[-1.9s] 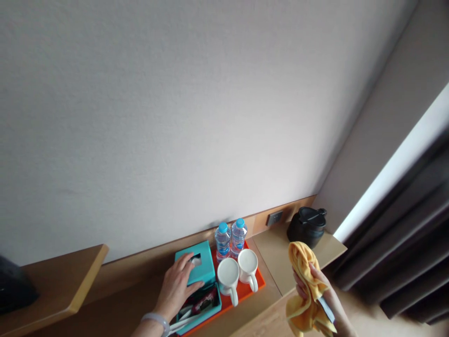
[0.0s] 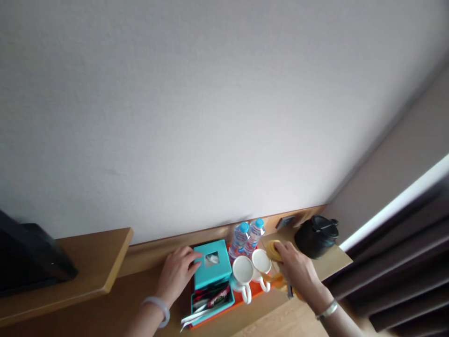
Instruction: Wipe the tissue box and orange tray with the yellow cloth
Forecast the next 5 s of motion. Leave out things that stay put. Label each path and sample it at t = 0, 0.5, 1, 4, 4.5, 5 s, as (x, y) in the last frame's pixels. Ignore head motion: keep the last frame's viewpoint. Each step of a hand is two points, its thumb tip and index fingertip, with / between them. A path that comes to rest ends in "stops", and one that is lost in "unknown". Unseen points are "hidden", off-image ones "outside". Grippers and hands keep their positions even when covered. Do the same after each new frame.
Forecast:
yellow cloth: (276, 259) (285, 261) (285, 261) (253, 268) (280, 244) (272, 250)
white mug: (242, 273) hidden hidden hidden (226, 282) (224, 290)
white mug: (261, 265) (261, 265) (261, 265) hidden (248, 275) (246, 281)
left hand: (199, 263)/(201, 258) (209, 251)/(209, 254) (209, 254)/(208, 258) unknown
right hand: (281, 259)/(274, 250) (229, 264)/(231, 264) (214, 263)/(218, 255) (258, 260)/(254, 261) (268, 263)/(262, 251) (268, 252)/(266, 238)

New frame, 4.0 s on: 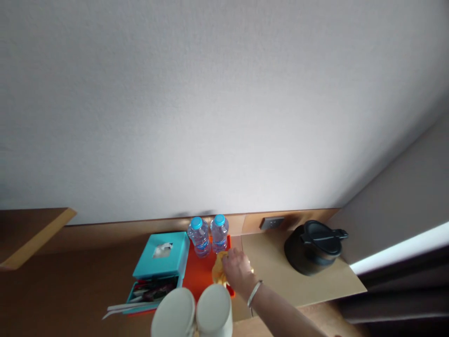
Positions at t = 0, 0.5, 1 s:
yellow cloth: (221, 269) (259, 248) (255, 252)
right hand: (232, 261)/(229, 260) (239, 267)/(237, 252) (251, 253)/(251, 237)

